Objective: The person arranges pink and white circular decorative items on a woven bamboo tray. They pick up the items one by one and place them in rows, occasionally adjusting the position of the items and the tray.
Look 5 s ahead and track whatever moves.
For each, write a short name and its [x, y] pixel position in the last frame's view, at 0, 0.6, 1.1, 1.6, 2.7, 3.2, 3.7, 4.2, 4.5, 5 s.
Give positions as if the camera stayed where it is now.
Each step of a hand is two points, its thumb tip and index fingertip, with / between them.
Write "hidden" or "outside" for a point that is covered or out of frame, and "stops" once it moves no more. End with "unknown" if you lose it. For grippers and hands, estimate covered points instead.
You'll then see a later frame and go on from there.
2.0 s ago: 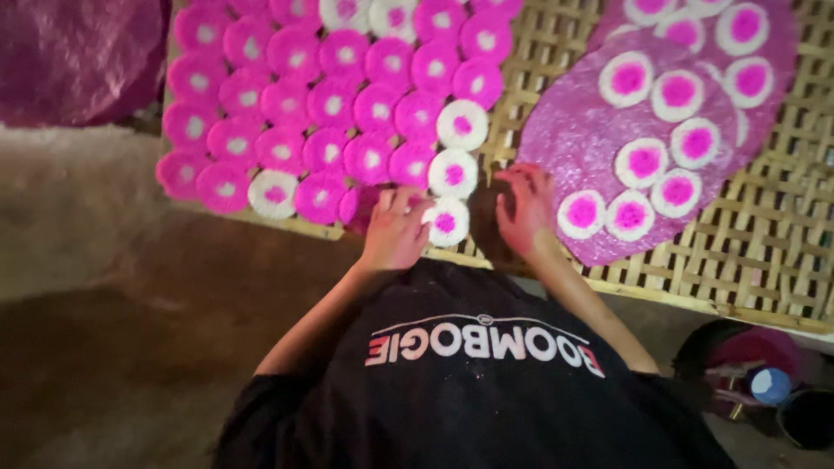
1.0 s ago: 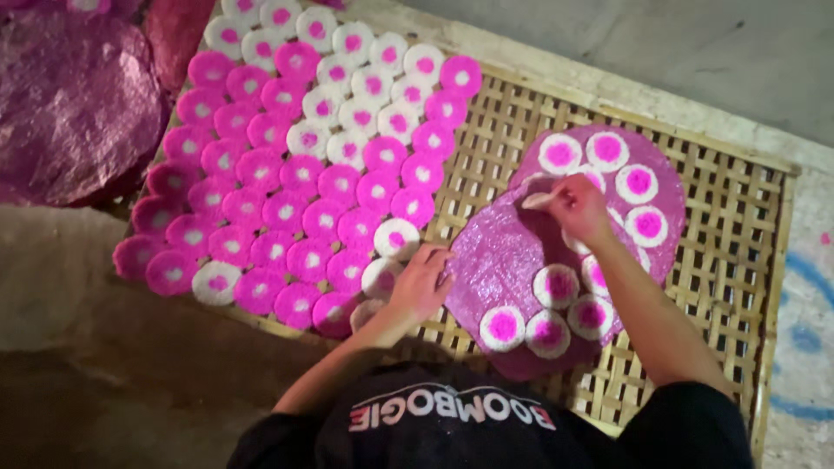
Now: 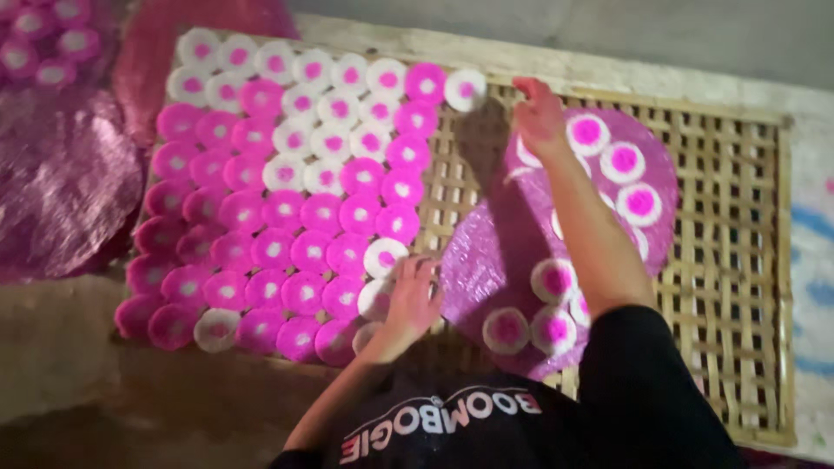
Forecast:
round pink plastic sheet: [528, 274] [515, 292] [377, 258] [281, 254] stops
white disc with pink center: [558, 306] [558, 306] [558, 306] [558, 306] [445, 145] stops
white disc with pink center: [585, 347] [585, 347] [585, 347] [585, 347] [375, 246] [398, 232] [434, 175] [417, 202] stops
white disc with pink center: [554, 280] [554, 280] [554, 280] [554, 280] [554, 280] [554, 280] [330, 246] [360, 278] [431, 241] [379, 262]
white disc with pink center: [581, 307] [581, 307] [581, 307] [581, 307] [581, 307] [581, 307] [581, 307] [581, 307] [581, 307] [362, 291]
left hand: [441, 285]/[437, 260] [435, 277]/[426, 259] [277, 239]/[280, 225] [312, 217]/[304, 209] [380, 240]/[369, 223] [404, 238]/[400, 224] [325, 242]/[311, 223] [371, 288]/[364, 270] [351, 290]/[335, 262] [352, 293]/[345, 279]
right hand: [523, 104]/[520, 84] [606, 289]/[620, 289] [495, 246]/[496, 245] [409, 234]/[414, 223] [454, 146]/[463, 122] [442, 198]/[427, 197] [442, 169]/[449, 151] [406, 247]/[389, 253] [443, 232]/[444, 213] [423, 228]/[429, 200]

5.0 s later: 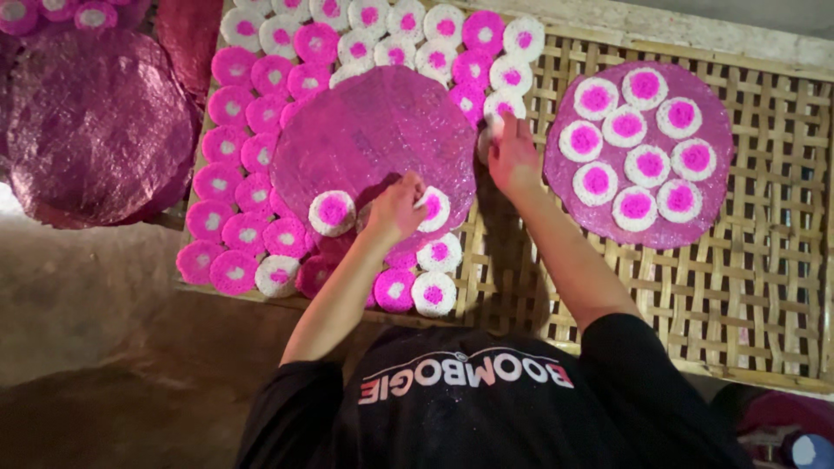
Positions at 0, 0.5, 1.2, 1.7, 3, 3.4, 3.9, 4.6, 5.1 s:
white disc with pink center: [430, 208] [501, 214] [523, 174] [503, 175] [507, 136] stops
white disc with pink center: [383, 213] [383, 213] [383, 213] [381, 212] [511, 168] stops
white disc with pink center: [332, 212] [332, 212] [332, 212] [332, 212] [397, 227] [486, 252] [503, 203] stops
white disc with pink center: [596, 182] [596, 182] [596, 182] [596, 182] [596, 182] [596, 182] [596, 182] [571, 168] [510, 259]
left hand: [424, 206]/[418, 191] [381, 168]/[364, 151] [249, 147]/[231, 144] [372, 203]/[363, 183] [398, 244]/[389, 227] [416, 237]/[409, 211] [421, 233]/[415, 210] [487, 227]/[500, 223] [488, 251]/[495, 239]
right hand: [495, 144]/[508, 111] [510, 212]/[508, 196] [530, 175]/[535, 152] [511, 179]/[519, 149] [477, 229]/[464, 228] [495, 251]/[498, 228] [536, 219]/[544, 195] [573, 188]/[583, 175] [519, 255]/[513, 242]

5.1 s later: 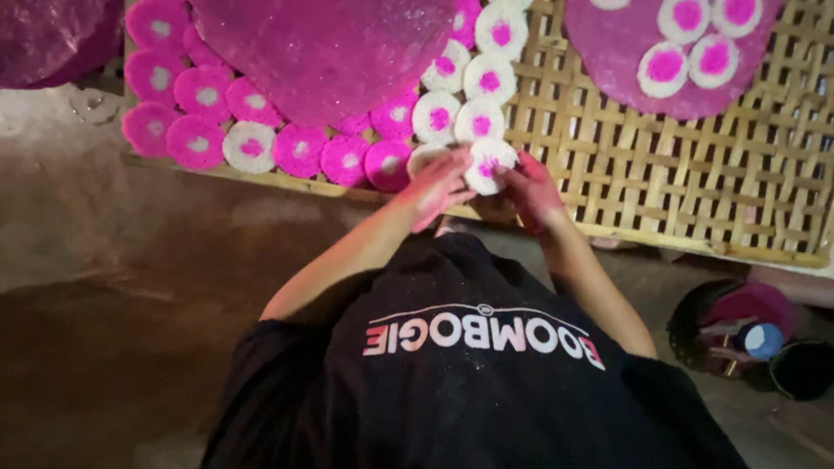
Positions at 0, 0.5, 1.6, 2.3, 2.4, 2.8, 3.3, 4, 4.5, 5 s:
round pink plastic sheet: [319, 46] [319, 46] outside outside outside outside outside stops
round pink plastic sheet: [671, 46] [671, 46] [671, 46] [671, 46] [671, 46] [671, 46] [655, 14] [665, 38] [571, 105] [571, 105]
white disc with pink center: outside outside outside outside outside outside outside outside outside [560, 3]
left hand: [466, 157]/[474, 147] [448, 184]/[458, 169] outside outside outside outside [543, 6]/outside [548, 99]/[556, 82] [503, 70]/[508, 46] [518, 34]/[524, 6]
right hand: [500, 165]/[494, 151] [503, 166]/[511, 136] [535, 104]/[537, 91] [535, 109]/[533, 102] [531, 115]/[530, 106] [610, 86]/[622, 75] [574, 60]/[576, 46] [573, 76]/[576, 73] [546, 91]/[543, 79] [557, 24]/[560, 12]

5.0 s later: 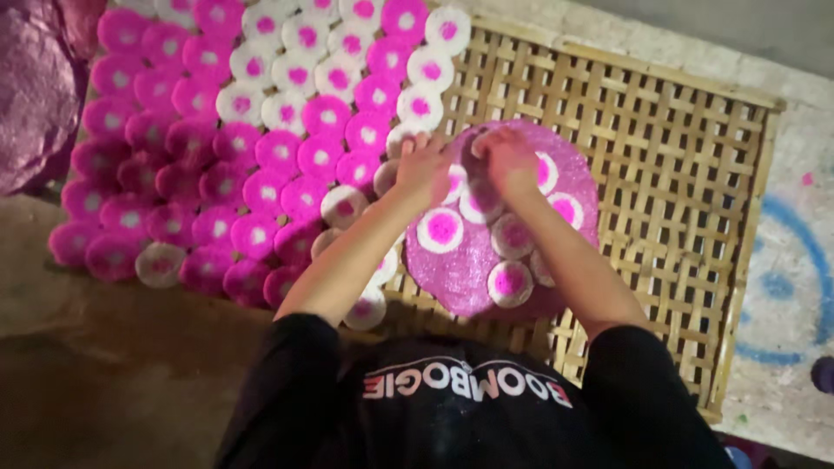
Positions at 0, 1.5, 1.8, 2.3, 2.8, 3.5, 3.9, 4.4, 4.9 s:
white disc with pink center: [451, 182] [543, 77] [547, 64] [560, 44] stops
white disc with pink center: [485, 146] [522, 32] stops
white disc with pink center: [542, 172] [542, 172] [542, 172] [544, 174] [562, 159] [582, 73] [605, 51] stops
white disc with pink center: [481, 199] [481, 199] [481, 199] [481, 199] [481, 199] [492, 217] [569, 157] [628, 92] [638, 57]
white disc with pink center: [563, 212] [563, 212] [563, 212] [563, 212] [563, 212] [563, 212] [563, 212] [563, 212] [587, 203]
left hand: [444, 172]/[450, 148] [523, 154]/[523, 130] [503, 172]/[506, 152] [493, 191]/[494, 166] [499, 208]/[496, 195] [503, 215]/[501, 202] [581, 171]/[574, 153] [589, 169]/[594, 150] [587, 201]/[585, 173]
right hand: [487, 160]/[488, 151] [553, 76]/[552, 66] [542, 57]/[549, 44] [542, 151]/[546, 131] [579, 160]/[578, 154] [592, 72]/[604, 50] [607, 142]/[572, 145] [634, 86]/[644, 74] [642, 142]/[648, 132]

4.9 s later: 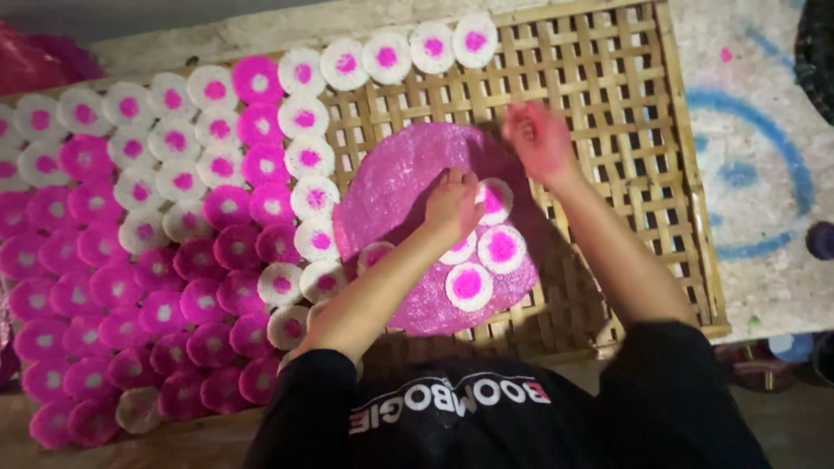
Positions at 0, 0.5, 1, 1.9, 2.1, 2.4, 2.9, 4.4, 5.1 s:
white disc with pink center: [491, 201] [442, 143] [359, 115] [339, 113] stops
white disc with pink center: [459, 248] [459, 248] [459, 248] [459, 248] [439, 245] [445, 226] [391, 105] [379, 102] [379, 102]
white disc with pink center: [375, 258] [375, 258] [375, 258] [375, 258] [375, 258] [375, 258] [387, 266] [418, 97] [418, 97]
white disc with pink center: [502, 249] [502, 249] [502, 249] [502, 249] [502, 249] [502, 249] [502, 249] [502, 249] [483, 207]
left hand: [484, 204]/[471, 178] [400, 138]/[393, 126] [338, 117]/[334, 112] [394, 245]/[391, 232] [404, 266]/[398, 250] [366, 262]/[359, 243] [391, 265]/[382, 249] [398, 226]/[393, 210] [423, 262]/[421, 245]
right hand: [507, 129]/[508, 117] [449, 143]/[445, 129] [366, 119]/[365, 101] [406, 219]/[402, 205] [435, 270]/[430, 255] [450, 228]/[450, 221] [403, 100]/[400, 79] [452, 124]/[456, 102] [495, 205]/[492, 196]

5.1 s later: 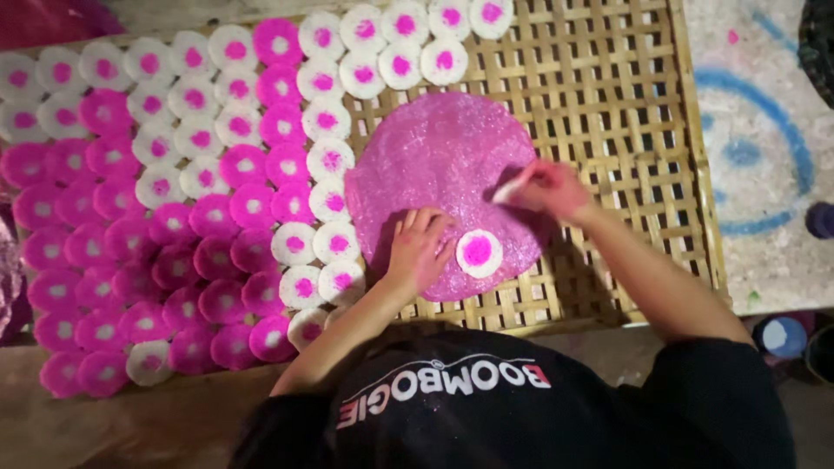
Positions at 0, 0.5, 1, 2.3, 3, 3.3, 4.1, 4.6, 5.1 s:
round pink plastic sheet: [446, 195] [446, 195] [446, 195] [446, 195] [327, 193] [52, 235] [99, 314] [99, 305] [140, 235]
white disc with pink center: [512, 190] [495, 71] [496, 69] [496, 69] [496, 69] [496, 69] hidden hidden hidden
white disc with pink center: [478, 253] [478, 253] [478, 253] [388, 119] [395, 122] [395, 122] hidden hidden hidden
left hand: [454, 243]/[452, 225] [457, 237]/[457, 220] [472, 250]/[461, 226] [385, 219]/[378, 194] [226, 220]/[215, 207] outside [47, 293]/[28, 286] [84, 284]/[68, 269] [100, 310]/[53, 291]
right hand: [522, 189]/[520, 180] [500, 67]/[508, 48] [506, 128]/[512, 106] [401, 116]/[396, 98] [562, 142]/[574, 124] [560, 159]/[566, 145] [175, 373]/[159, 367] [97, 405]/[60, 355] [109, 149]/[95, 140]

